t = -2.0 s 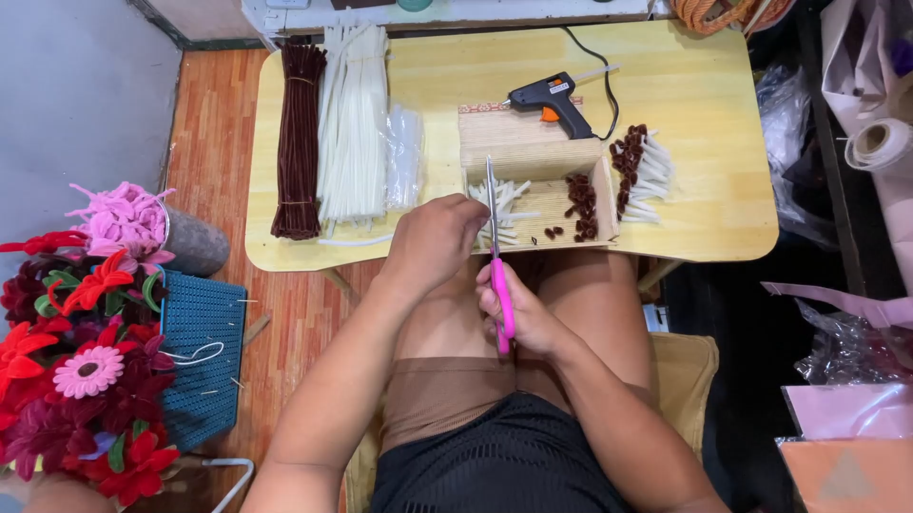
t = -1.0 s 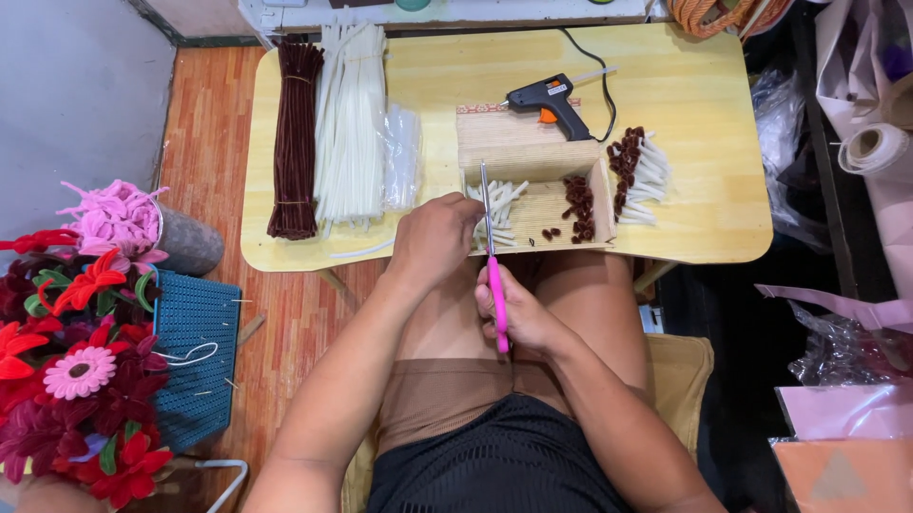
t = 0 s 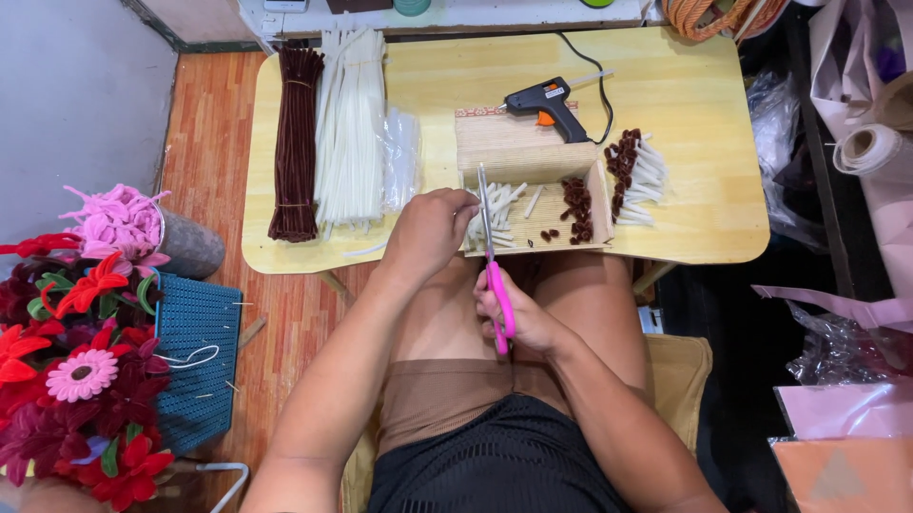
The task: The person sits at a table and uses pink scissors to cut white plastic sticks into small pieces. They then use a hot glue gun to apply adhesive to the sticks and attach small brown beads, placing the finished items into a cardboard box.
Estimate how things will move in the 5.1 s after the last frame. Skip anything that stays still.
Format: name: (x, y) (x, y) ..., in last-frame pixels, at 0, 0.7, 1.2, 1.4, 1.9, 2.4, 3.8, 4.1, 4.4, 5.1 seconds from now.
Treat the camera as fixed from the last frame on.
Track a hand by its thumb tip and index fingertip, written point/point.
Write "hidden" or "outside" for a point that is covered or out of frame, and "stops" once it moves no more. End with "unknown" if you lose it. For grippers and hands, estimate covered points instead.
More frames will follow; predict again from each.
pink scissors: (491, 258) (488, 260) (487, 259) (490, 259) (491, 259) (487, 261) (477, 273) (497, 259) (484, 265) (486, 266)
long white stick: (375, 249) (379, 240) (382, 246) (384, 247) (460, 211) (460, 219) (433, 234) (463, 209) (468, 220) hidden
left hand: (469, 208)/(476, 206) (469, 215)/(476, 212) (469, 220)/(477, 224) (470, 215)/(478, 215) (464, 209)/(468, 208) (471, 215)/(477, 211) (447, 171)/(468, 230) (449, 214)/(458, 232) (459, 221)/(468, 241) (474, 221)/(476, 242)
right hand: (482, 292)/(477, 288) (474, 295)/(475, 290) (475, 289)/(478, 292) (472, 288)/(478, 290) (476, 290)/(480, 292) (474, 289)/(476, 291) (463, 313)/(472, 306) (480, 290)/(487, 287) (471, 298)/(477, 297) (474, 293)/(477, 299)

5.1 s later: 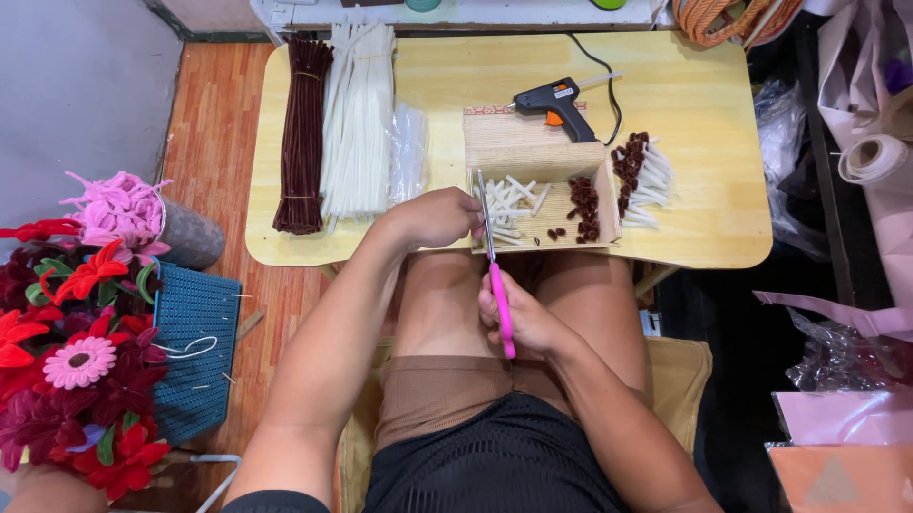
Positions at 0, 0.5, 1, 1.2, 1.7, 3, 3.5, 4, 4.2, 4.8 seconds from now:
pink scissors: (492, 262) (510, 255) (728, 205) (716, 201) (711, 192) (703, 189) stops
short white stick piece: hidden hidden hidden hidden hidden (503, 213) (498, 185) (494, 185) (494, 186) (475, 152)
left hand: (481, 217)/(482, 239) (490, 180)/(498, 192) (518, 198)/(522, 192) (513, 200)/(515, 195) (503, 200)/(508, 192) (477, 182)/(485, 176) (492, 180)/(496, 176) (486, 174)/(488, 175) (488, 179)/(489, 176) (479, 158)/(480, 155)
right hand: (478, 289)/(480, 296) (498, 279)/(492, 282) (685, 240)/(720, 227) (692, 241)/(724, 225) (692, 225)/(725, 210) (504, 218)/(508, 197) (504, 192)/(503, 185) (499, 193)/(497, 185) (491, 199)/(493, 188) (546, 152)/(537, 148)

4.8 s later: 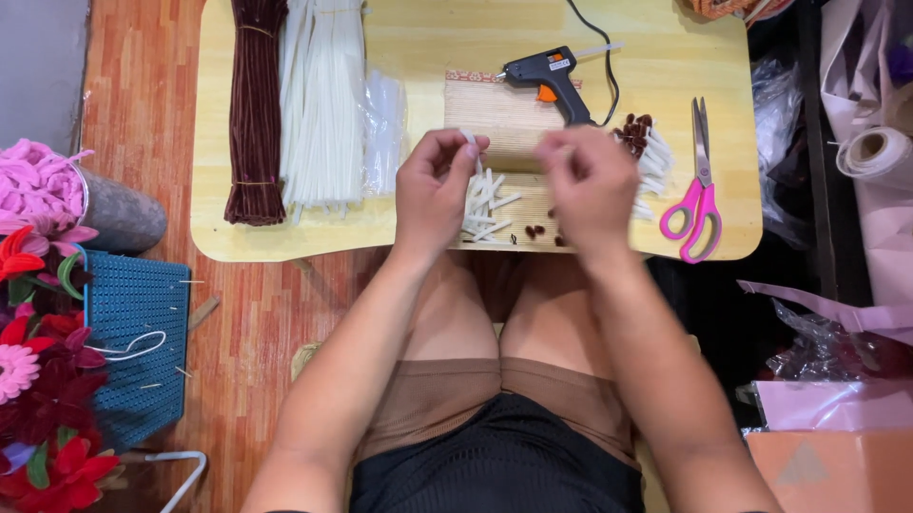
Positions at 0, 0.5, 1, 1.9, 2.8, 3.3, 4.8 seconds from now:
black and orange glue gun: (548, 73) (549, 72) (570, 71) (550, 85) stops
short white stick piece: (469, 140) (478, 110) (484, 117) (492, 118) (490, 119) (490, 121) (499, 125)
left hand: (474, 147)/(475, 144) (474, 118)/(480, 117) (476, 120)/(485, 120) (479, 123)/(489, 121) (480, 123)/(490, 122) (481, 122)/(491, 122) (486, 130)/(496, 127)
right hand: (552, 144)/(543, 139) (571, 113)/(575, 81) (552, 101)/(569, 78) (537, 120)/(553, 106) (541, 119)/(556, 104) (536, 113)/(564, 100) (525, 212)/(521, 207)

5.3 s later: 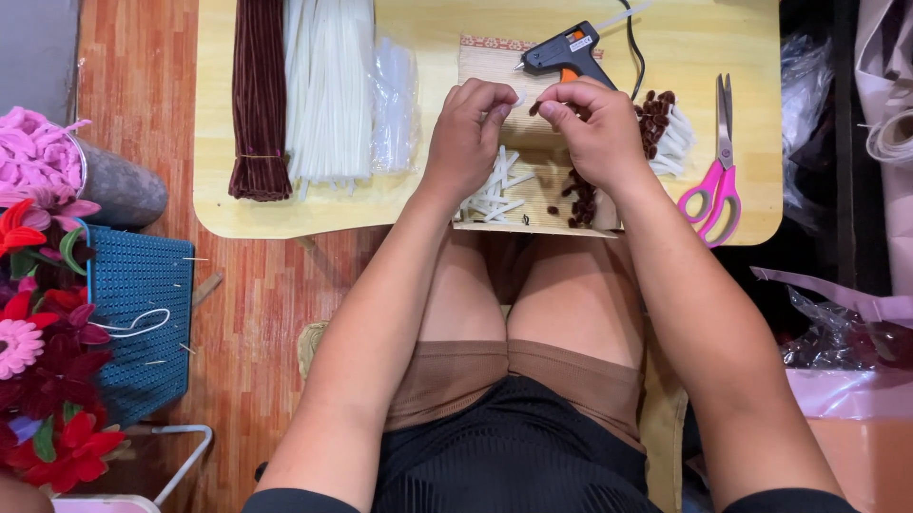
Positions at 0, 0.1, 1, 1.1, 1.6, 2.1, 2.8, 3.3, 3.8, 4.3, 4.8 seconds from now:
short white stick piece: (515, 103) (514, 103) (520, 111) (520, 111) (521, 111) (518, 111) (514, 105) (590, 142) (655, 173) hidden hidden
left hand: (505, 106)/(518, 103) (506, 104)/(519, 103) (507, 112)/(523, 109) (508, 111)/(524, 109) (512, 113)/(525, 112) (514, 112)/(523, 112) (508, 105)/(485, 100) (516, 110)/(504, 93) (507, 113)/(509, 108) (487, 106)/(505, 101) (487, 110)/(504, 99)
right hand: (542, 104)/(541, 103) (542, 102)/(539, 101) (534, 105)/(534, 102) (535, 104)/(534, 102) (533, 105)/(535, 105) (543, 100)/(544, 94) (518, 111)/(520, 100) (596, 94)/(594, 88) (667, 171)/(660, 173) (594, 172)/(593, 164) (506, 183)/(510, 180)

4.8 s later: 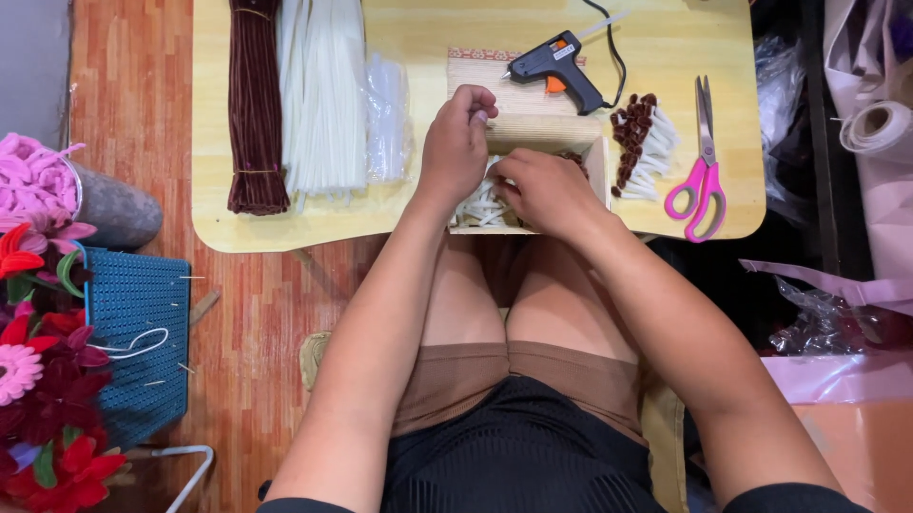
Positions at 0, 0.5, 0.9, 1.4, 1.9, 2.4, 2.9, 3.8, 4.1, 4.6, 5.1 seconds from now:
black and orange glue gun: (553, 61) (553, 61) (553, 61) (553, 61) (553, 61) (553, 61) (551, 58) (564, 37) (560, 43) stops
short white stick piece: hidden (534, 169) (525, 162) (537, 136) (519, 140) (530, 137) (498, 103) (490, 81) (492, 76) stops
left hand: (476, 116)/(492, 106) (503, 109)/(501, 132) (489, 109)/(504, 134) (515, 143)/(512, 132) (516, 137)/(513, 138) (521, 143)/(513, 129) (494, 113)/(491, 114) (487, 93)/(492, 74) (486, 92)/(494, 73) stops
right hand: (497, 186)/(501, 183) (534, 168)/(531, 160) (546, 165)/(542, 156) (560, 144)/(560, 141) (527, 145)/(526, 141) (531, 128)/(550, 112) (558, 90)/(577, 56) (572, 81)/(588, 43) (566, 85)/(583, 47) stops

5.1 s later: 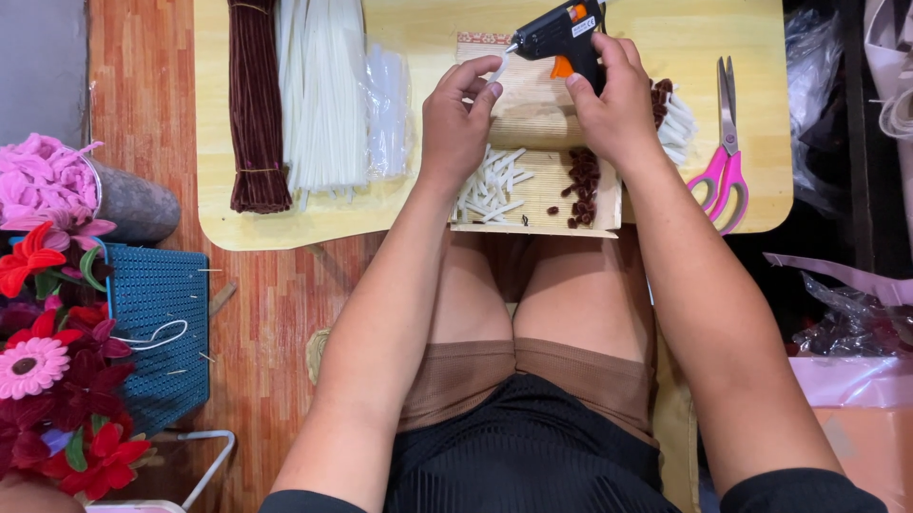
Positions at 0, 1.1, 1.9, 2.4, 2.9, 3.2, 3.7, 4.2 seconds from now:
black and orange glue gun: (565, 33) (551, 53) stops
short white stick piece: (499, 70) (508, 72) (534, 99) (544, 103) (545, 111) (546, 114) stops
small brown bead: hidden hidden (568, 105) (551, 114) (552, 115) (553, 116) stops
left hand: (494, 87)/(502, 63) (502, 90)/(510, 70) (525, 115)/(533, 93) (523, 115)/(541, 99) (525, 120)/(544, 106) (522, 120)/(546, 112) stops
right hand: (573, 75)/(588, 36) (568, 206)/(568, 218) (569, 109)/(590, 60) (556, 111)/(613, 74) (559, 111)/(610, 74) (557, 114)/(608, 71) (559, 117)/(608, 75) (562, 120)/(606, 79)

